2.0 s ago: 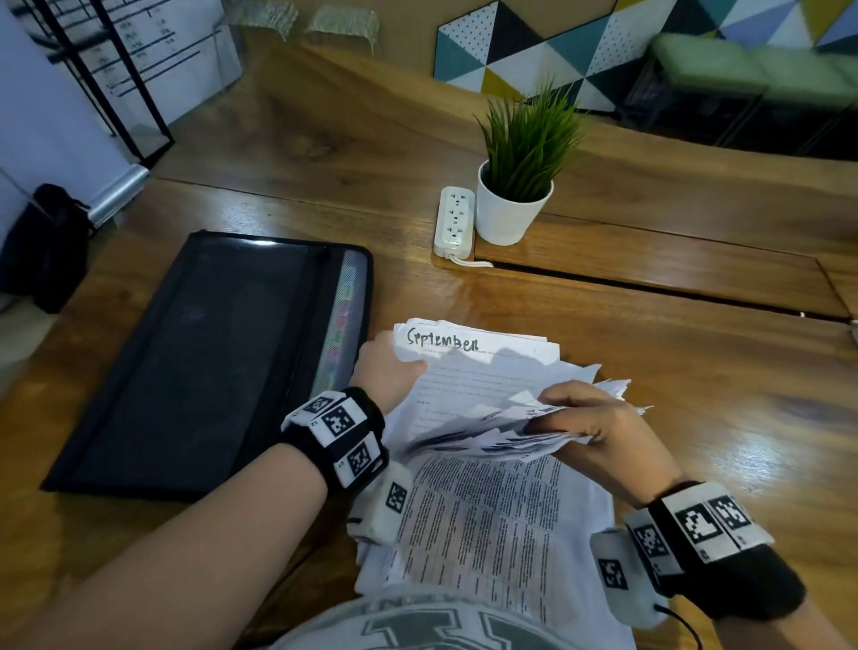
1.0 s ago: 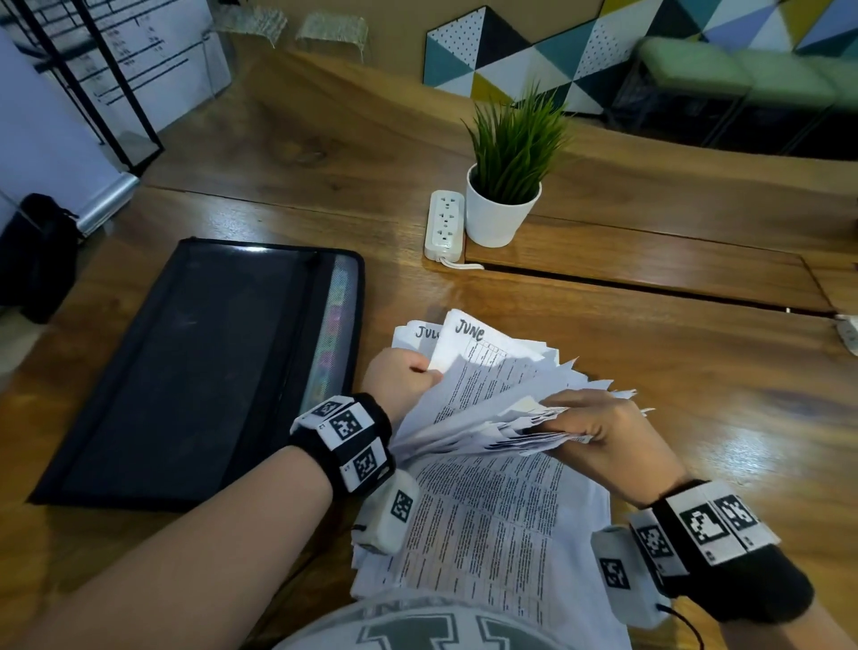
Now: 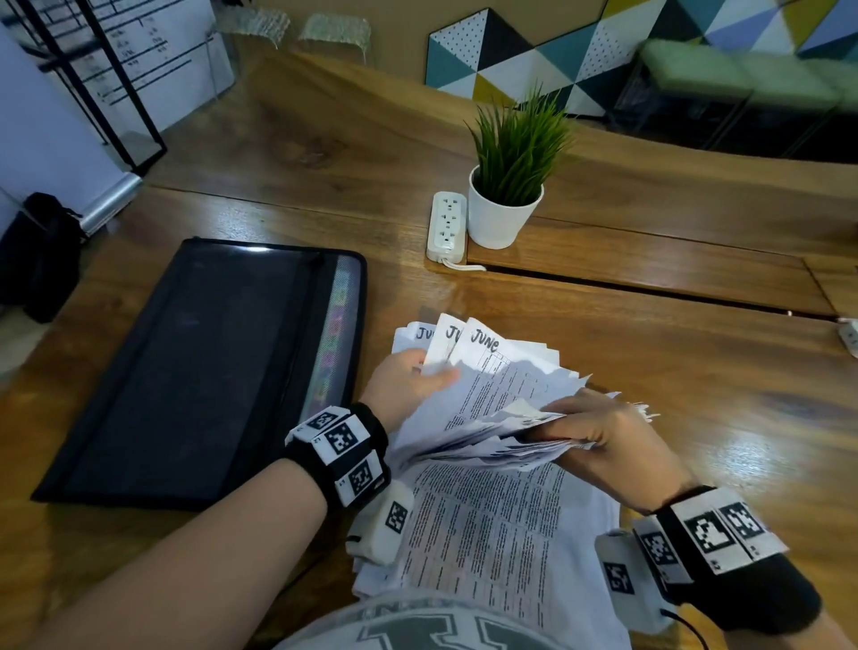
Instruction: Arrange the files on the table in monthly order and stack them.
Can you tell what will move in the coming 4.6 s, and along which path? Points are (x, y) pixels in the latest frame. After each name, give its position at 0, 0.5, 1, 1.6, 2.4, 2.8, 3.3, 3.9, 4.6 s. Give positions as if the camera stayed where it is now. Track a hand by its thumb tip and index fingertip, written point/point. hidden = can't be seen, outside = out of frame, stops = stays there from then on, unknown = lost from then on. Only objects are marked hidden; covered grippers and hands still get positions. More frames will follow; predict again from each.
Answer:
stack of printed papers: (491, 515) (488, 519) (502, 510) (494, 474) (505, 534) (526, 489) (513, 477) (509, 499) (508, 501)
sheets labeled June: (480, 378) (467, 340) (376, 292) (271, 182) (484, 245) (462, 369) (453, 360) hidden hidden
sheets labeled July: (414, 338) (414, 338) (414, 338) (414, 338) (414, 338) (414, 338) (414, 338) (381, 415) (401, 356)
text sheet labeled September: hidden hidden hidden hidden hidden (453, 342) (444, 332) (486, 324) (486, 324)
left hand: (456, 370)/(451, 374) (415, 339)/(413, 351) (306, 258)/(307, 270) (184, 142)/(184, 165) (396, 206)/(404, 210) (467, 408)/(478, 398) (449, 371)/(483, 394) (382, 358)/(375, 335) (417, 338)/(384, 289)
right hand: (537, 449)/(516, 430) (535, 446)/(521, 433) (565, 439)/(567, 445) (505, 374)/(507, 370) (577, 447)/(574, 447) (567, 384)/(555, 376) (530, 380)/(522, 359) (548, 419)/(533, 414) (536, 405)/(529, 407)

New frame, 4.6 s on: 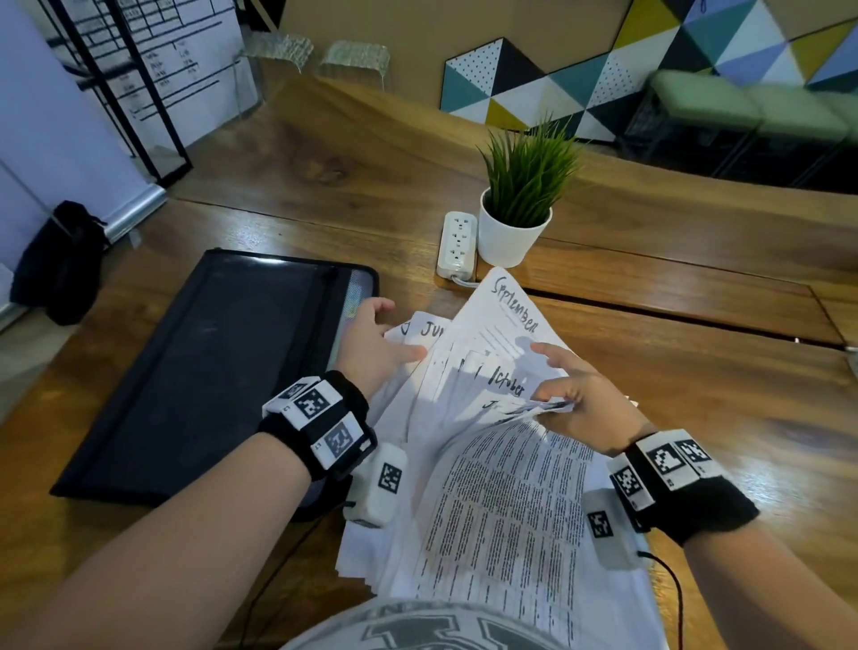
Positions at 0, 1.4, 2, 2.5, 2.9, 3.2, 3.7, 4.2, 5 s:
stack of printed papers: (509, 516) (509, 509) (509, 518) (618, 588) (526, 509) (511, 514) (512, 533) (507, 528) (501, 526)
sheets labeled July: (409, 369) (385, 336) (386, 107) (511, 363) (446, 412) hidden hidden hidden hidden
text sheet labeled September: (499, 328) (442, 328) (457, 336) stops
left hand: (425, 351)/(395, 303) (384, 236)/(389, 237) outside/(293, 26) (453, 308)/(457, 317) (455, 359)/(473, 382) (487, 433)/(489, 411) (475, 378)/(492, 409) (454, 407)/(457, 399) (469, 391)/(455, 421)
right hand: (540, 422)/(533, 423) (541, 417)/(526, 401) (561, 421)/(542, 401) (718, 484)/(739, 503) (557, 413)/(543, 385) (537, 411)/(529, 376) (571, 462)/(541, 445) (582, 463)/(546, 447) (554, 463)/(525, 452)

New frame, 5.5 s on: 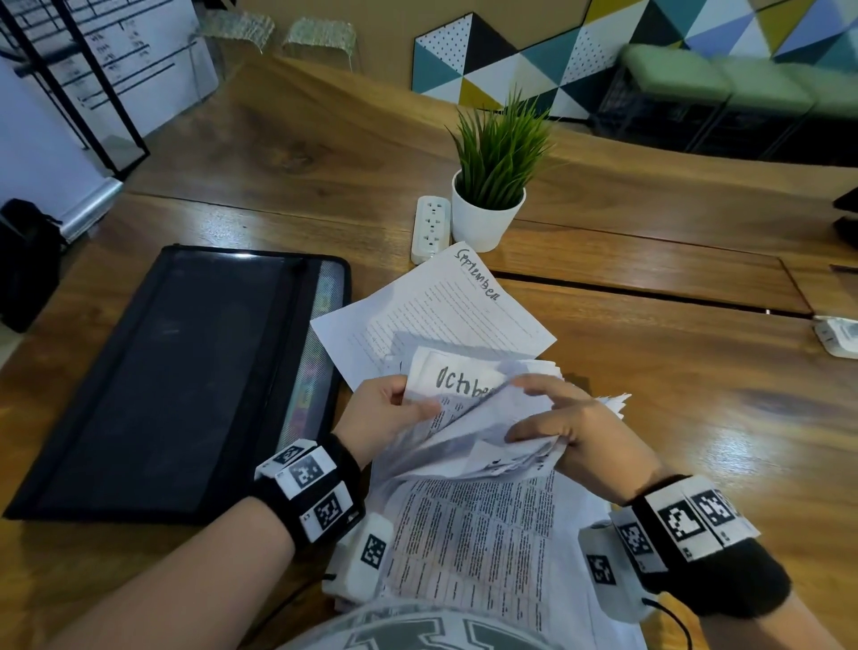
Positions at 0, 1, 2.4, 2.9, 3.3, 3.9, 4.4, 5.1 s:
stack of printed papers: (483, 520) (477, 532) (488, 526) (489, 516) (479, 484) (478, 496) (559, 497) (483, 482)
sheets labeled August: hidden hidden (468, 393) (469, 380) (436, 325) (349, 103) (435, 346) (440, 330)
left hand: (436, 407)/(439, 392) (404, 386)/(397, 372) (428, 428)/(412, 406) (445, 409)/(423, 416) (389, 316)/(381, 321) outside (414, 363)/(414, 353) (436, 422)/(434, 402)
right hand: (533, 448)/(506, 442) (526, 467)/(505, 456) (551, 456)/(527, 445) (538, 431)/(524, 438) (489, 382)/(484, 378) (515, 400)/(495, 395) (620, 406)/(605, 392) (490, 373)/(490, 338)

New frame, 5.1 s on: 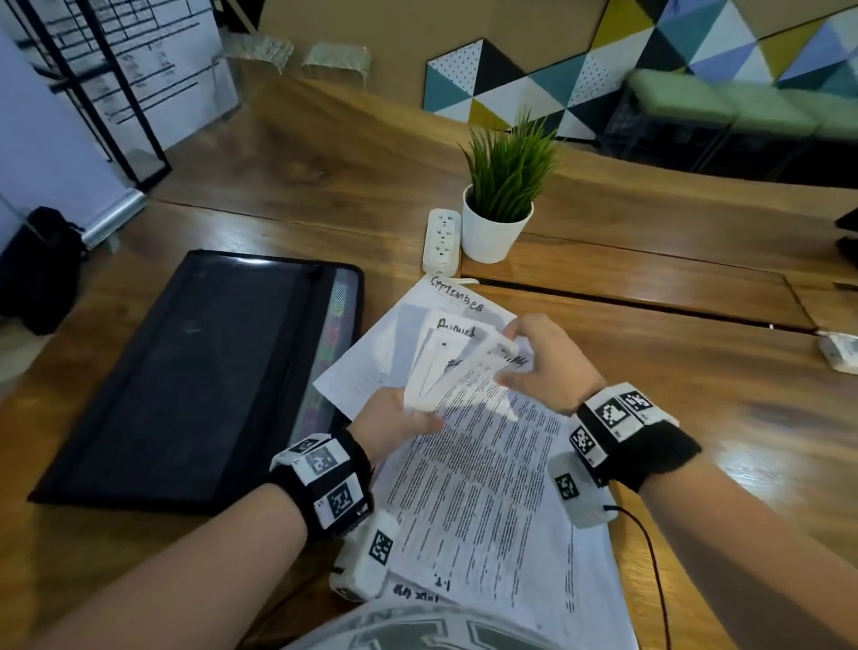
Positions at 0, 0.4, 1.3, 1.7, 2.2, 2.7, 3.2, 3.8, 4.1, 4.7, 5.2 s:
stack of printed papers: (489, 482) (487, 496) (486, 494) (478, 501) (474, 505) (473, 500) (470, 489) (473, 510) (499, 540) (511, 482) (488, 482)
text sheet labeled September: (409, 342) (409, 342) (409, 342) (409, 342) (409, 342) (443, 302) (402, 259) (413, 75) (524, 131) hidden hidden
table sheet labeled September: hidden hidden (411, 341) (411, 341) (463, 365) (450, 358) (434, 309) (493, 185) (529, 284) (428, 360) (419, 347)
left hand: (444, 423)/(443, 405) (471, 440)/(465, 440) (424, 378)/(431, 380) (444, 415)/(436, 408) (420, 403)/(407, 406) (404, 350)/(382, 330) (383, 266)/(368, 276) (434, 111)/(415, 123) (450, 274)/(419, 219) (425, 403)/(422, 419) (430, 440)/(430, 423)
right hand: (497, 376)/(498, 342) (512, 416)/(504, 399) (530, 411)/(526, 393) (531, 432)/(502, 418) (520, 423)/(505, 409) (516, 413)/(504, 398) (499, 390)/(486, 371) (531, 428)/(522, 416) (571, 467)/(555, 456) (543, 375)/(524, 353) (485, 367)/(498, 298)

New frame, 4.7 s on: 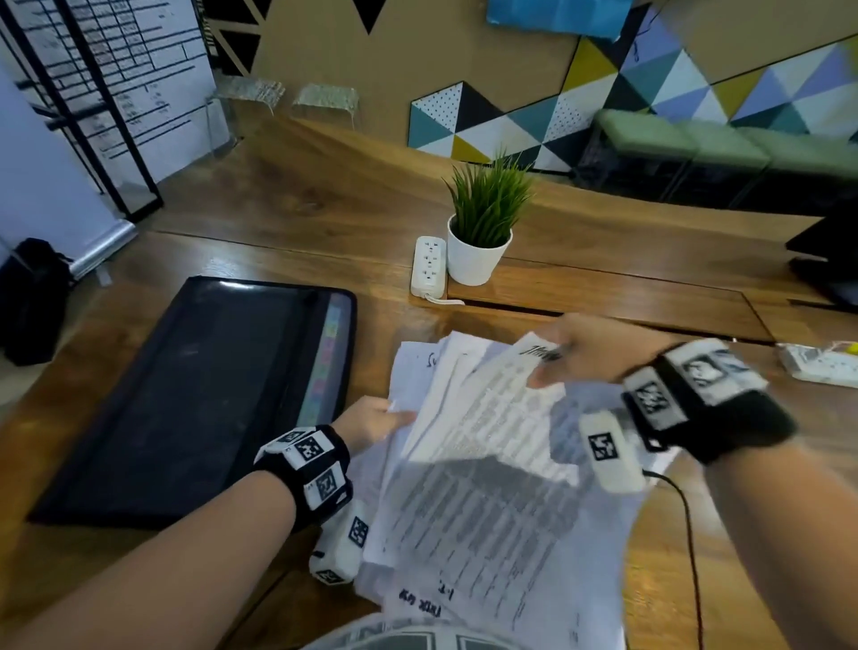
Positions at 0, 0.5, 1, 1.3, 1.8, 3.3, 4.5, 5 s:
stack of printed papers: (499, 482) (478, 490) (469, 499) stops
left hand: (416, 416)/(414, 431) (422, 452)/(421, 436) (408, 367)/(415, 396) (412, 389)/(395, 399) (438, 419)/(438, 420) (410, 379)/(408, 380) (437, 403)/(422, 393) (434, 404)/(425, 410)
right hand: (524, 382)/(507, 363) (472, 380)/(483, 316) (502, 423)/(494, 416) (508, 430)/(492, 421) (507, 423)/(493, 414) (508, 420)/(502, 406) (517, 427)/(500, 420) (502, 418)/(494, 406)

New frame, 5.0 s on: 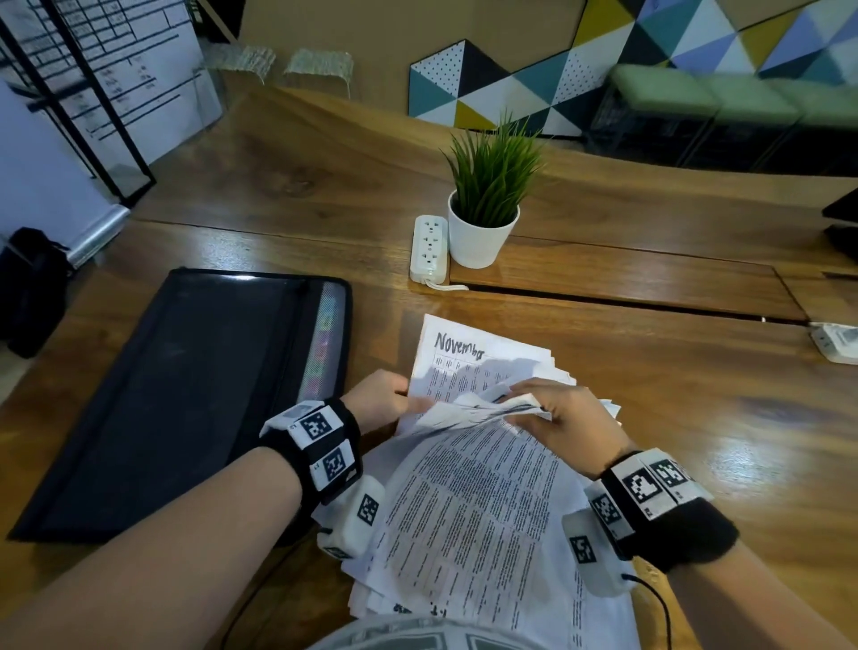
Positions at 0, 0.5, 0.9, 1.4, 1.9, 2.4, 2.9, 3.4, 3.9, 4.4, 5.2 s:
stack of printed papers: (480, 509) (477, 500) (480, 523) (531, 610) (507, 500) (483, 465) (488, 457) (480, 455) (502, 303) (470, 382) (490, 304)
sheets labeled November: (469, 365) (390, 307) (398, 181) (452, 233) (423, 362) (425, 330) (434, 330) (449, 320) (491, 116) (484, 253) (502, 203)
left hand: (436, 403)/(426, 408) (338, 256)/(337, 282) (320, 116)/(321, 124) (364, 184)/(370, 194) (406, 338)/(421, 371) (413, 390)/(404, 397) (415, 400)/(410, 423) (435, 443)/(410, 429) (422, 339)/(420, 304) (416, 330)/(413, 302) (428, 313)/(420, 273)
right hand: (509, 420)/(500, 407) (497, 397)/(485, 385) (520, 425)/(538, 425) (606, 511)/(682, 636) (533, 387)/(519, 368) (522, 349)/(545, 310) (539, 456)/(572, 466) (531, 459)/(551, 457) (574, 357)/(570, 322) (538, 373)/(549, 345) (544, 325)/(555, 310)

